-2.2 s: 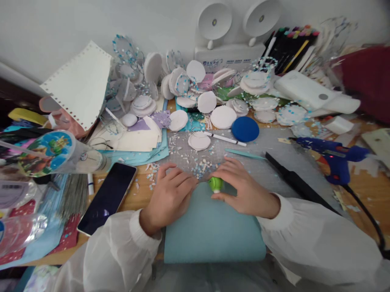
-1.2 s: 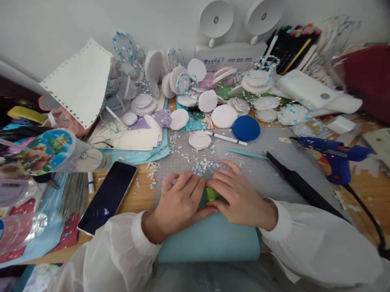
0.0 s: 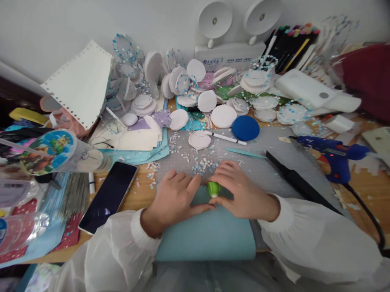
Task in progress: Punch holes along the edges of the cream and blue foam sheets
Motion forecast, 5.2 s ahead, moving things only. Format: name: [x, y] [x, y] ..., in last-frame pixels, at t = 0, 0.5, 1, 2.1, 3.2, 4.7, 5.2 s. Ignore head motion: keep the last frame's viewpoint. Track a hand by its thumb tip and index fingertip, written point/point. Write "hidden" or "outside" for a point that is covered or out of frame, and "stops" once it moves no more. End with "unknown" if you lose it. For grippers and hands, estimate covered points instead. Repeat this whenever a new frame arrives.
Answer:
small green hole punch: [213, 189] [210, 195] [213, 186] [232, 159] [191, 165] [195, 176] [199, 179]
teal tweezers: [246, 152] [246, 152] [246, 152] [246, 152] [246, 152] [241, 148] [237, 191]
left hand: [216, 209]/[200, 181] [220, 211]/[205, 189] [220, 211]/[203, 182] [210, 199]/[202, 192] [187, 162]/[192, 168] [196, 179]/[201, 166] [204, 189]/[202, 171]
right hand: [209, 196]/[210, 188] [210, 198]/[209, 195] [208, 194]/[207, 184] [238, 149]/[215, 167] [232, 160]/[228, 151] [232, 157]/[237, 156] [222, 191]/[221, 190]

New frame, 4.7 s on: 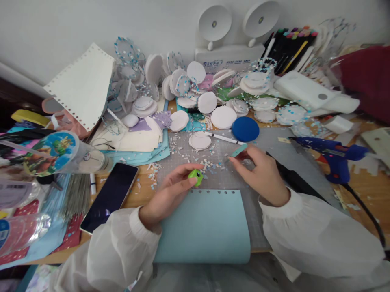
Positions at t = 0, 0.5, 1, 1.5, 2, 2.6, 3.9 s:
small green hole punch: [196, 177] [199, 180] [201, 181] [202, 180] [201, 178] [199, 176] [185, 171]
teal tweezers: [241, 149] [237, 191] [236, 195] [245, 179] [246, 169] [242, 166] [248, 154]
left hand: [197, 179]/[202, 167] [205, 190]/[203, 172] [206, 192]/[204, 173] [205, 188]/[204, 172] [203, 183]/[204, 171] [200, 178]/[202, 170] [181, 159]/[193, 172]
right hand: [233, 157]/[237, 157] [223, 192]/[222, 190] [221, 193]/[216, 193] [228, 179]/[231, 175] [230, 172]/[230, 166] [229, 171]/[229, 165] [245, 156]/[243, 149]

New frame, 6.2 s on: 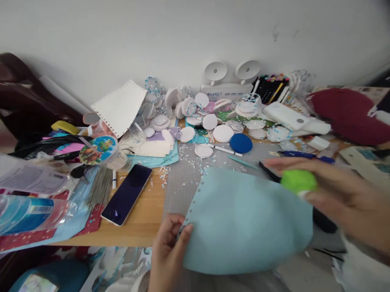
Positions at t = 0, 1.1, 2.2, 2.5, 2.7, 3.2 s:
light blue foam sheet: [244, 221] [225, 215] [222, 207] stops
left hand: [190, 226]/[186, 228] [202, 188]/[190, 195] [200, 184]/[190, 195] [199, 184]/[189, 194] [200, 185]/[190, 195] [200, 187]/[193, 195]

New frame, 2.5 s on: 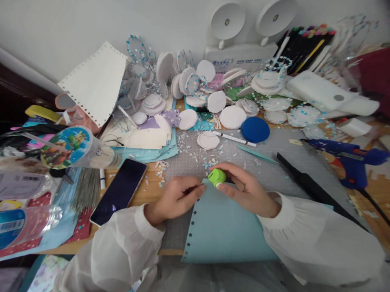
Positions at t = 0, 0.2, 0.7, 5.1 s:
small green hole punch: [217, 178] [215, 182] [215, 184] [228, 186]
light blue foam sheet: [235, 224] [235, 224] [235, 225] [249, 231]
right hand: [218, 185]/[212, 170] [215, 189]/[209, 173] [211, 197]/[207, 177] [236, 164]/[226, 160]

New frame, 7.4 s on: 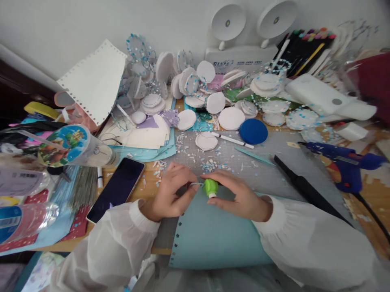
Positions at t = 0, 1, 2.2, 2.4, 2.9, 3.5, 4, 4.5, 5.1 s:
small green hole punch: [211, 187] [210, 188] [210, 197] [210, 194] [214, 190] [214, 192] [215, 191] [216, 190] [221, 191]
left hand: [198, 185]/[198, 188] [198, 187]/[198, 190] [218, 214]/[198, 199] [217, 212]/[199, 196] [204, 190]/[196, 194] [219, 215]/[209, 186] [218, 208]/[207, 191] [206, 190]/[208, 189] [203, 184]/[206, 186]
right hand: [208, 202]/[201, 178] [206, 202]/[203, 183] [208, 200]/[207, 198] [207, 199]/[207, 196] [208, 204]/[208, 189] [211, 199]/[211, 193] [211, 199]/[211, 193] [211, 204]/[210, 190] [216, 200]/[218, 192]

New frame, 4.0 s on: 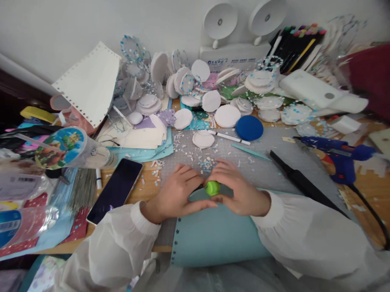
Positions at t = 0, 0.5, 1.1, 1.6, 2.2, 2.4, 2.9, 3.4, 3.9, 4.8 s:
small green hole punch: [212, 188] [214, 187] [218, 187] [220, 187] [219, 189] [219, 194] [207, 192] [209, 190] [211, 188] [214, 186]
light blue foam sheet: [221, 229] [220, 228] [222, 227] [225, 229] [228, 233] [228, 237] [215, 235] [211, 237] [213, 233] [212, 232]
left hand: [215, 205]/[205, 189] [203, 187]/[206, 186] [200, 181]/[203, 184] [229, 203]/[212, 183] [217, 208]/[204, 191] [206, 199]/[197, 198] [192, 200]/[183, 200] [207, 198]/[196, 187] [216, 198]/[203, 185] [194, 185]/[187, 191]
right hand: [209, 196]/[209, 190] [208, 201]/[208, 188] [213, 196]/[215, 188] [219, 194]/[220, 188] [215, 198]/[216, 191] [215, 204]/[214, 194] [204, 204]/[201, 193] [206, 198]/[205, 191] [212, 193]/[210, 189] [210, 195]/[209, 185]

